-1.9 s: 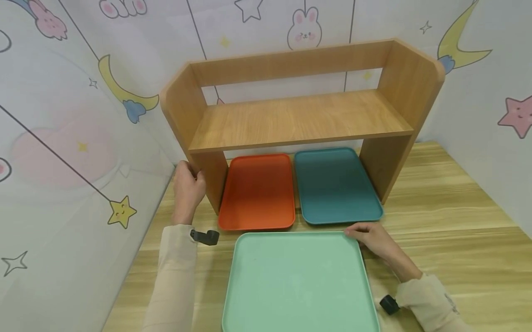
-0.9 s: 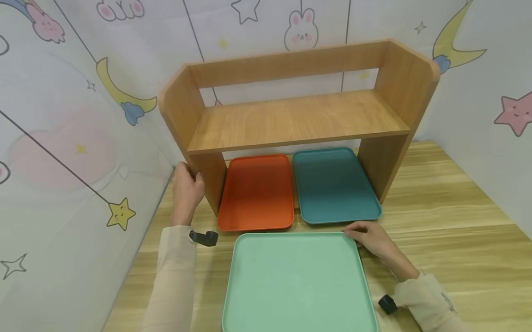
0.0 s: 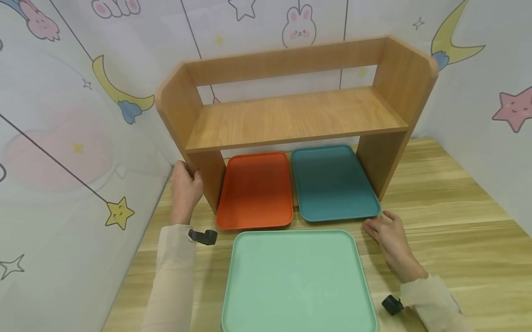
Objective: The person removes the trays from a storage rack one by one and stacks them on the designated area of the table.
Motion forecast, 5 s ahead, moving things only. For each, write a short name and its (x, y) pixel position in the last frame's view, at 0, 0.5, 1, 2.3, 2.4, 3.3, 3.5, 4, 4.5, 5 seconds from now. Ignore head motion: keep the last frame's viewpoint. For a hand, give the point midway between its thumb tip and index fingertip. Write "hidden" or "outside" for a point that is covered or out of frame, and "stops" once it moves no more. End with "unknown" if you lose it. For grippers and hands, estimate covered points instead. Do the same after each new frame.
right hand: (370, 215) (367, 208) (369, 207) (371, 207) (372, 208) (372, 206) (373, 205) (374, 203) stops

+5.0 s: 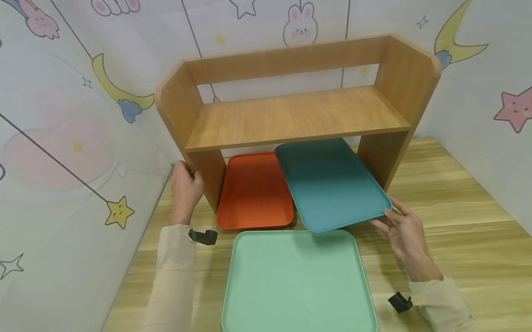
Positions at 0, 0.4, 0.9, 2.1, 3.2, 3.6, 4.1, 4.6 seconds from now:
teal tray: (331, 182) (329, 184) (325, 187) (312, 203) (302, 228) (298, 239) (297, 249) (297, 255)
right hand: (378, 200) (377, 200) (377, 200) (372, 200) (360, 204) (354, 207) (349, 210) (347, 211)

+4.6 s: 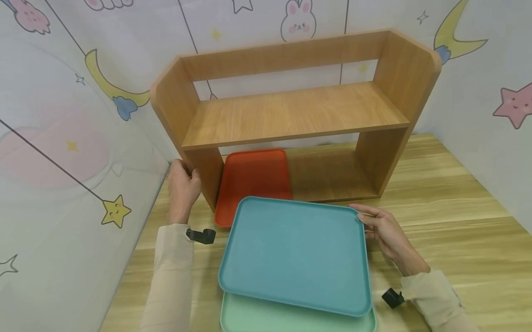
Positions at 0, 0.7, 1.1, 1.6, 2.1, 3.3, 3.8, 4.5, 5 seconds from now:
teal tray: (296, 253) (299, 265) (300, 268) (300, 271) (298, 273) stops
right hand: (346, 209) (343, 213) (341, 214) (341, 217) (339, 220) (339, 223) (343, 209) (326, 198) (311, 197)

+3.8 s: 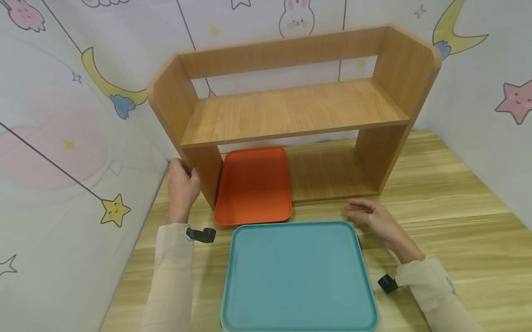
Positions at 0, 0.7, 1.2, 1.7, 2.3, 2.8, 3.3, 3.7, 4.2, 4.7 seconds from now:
orange tray: (254, 184) (254, 184) (254, 184) (254, 184) (254, 184) (254, 186) (254, 183) (255, 181) (258, 177) (266, 176)
right hand: (342, 206) (326, 195) (310, 195) (301, 195) (291, 197) (286, 199) (284, 196) (285, 191) (291, 186) (299, 185)

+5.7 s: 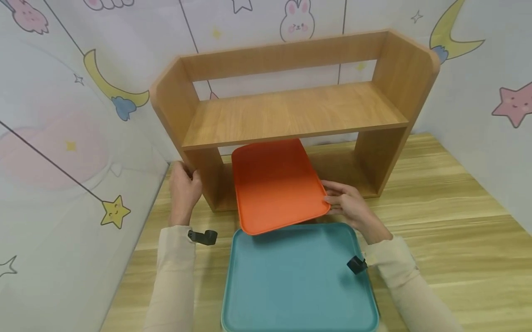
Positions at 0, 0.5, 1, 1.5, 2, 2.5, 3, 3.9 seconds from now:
orange tray: (278, 182) (286, 188) (289, 198) (288, 214) (287, 231) (286, 244) (289, 257) (296, 267)
right hand: (316, 189) (329, 192) (335, 195) (337, 197) (335, 202) (332, 206) (329, 209) (328, 213)

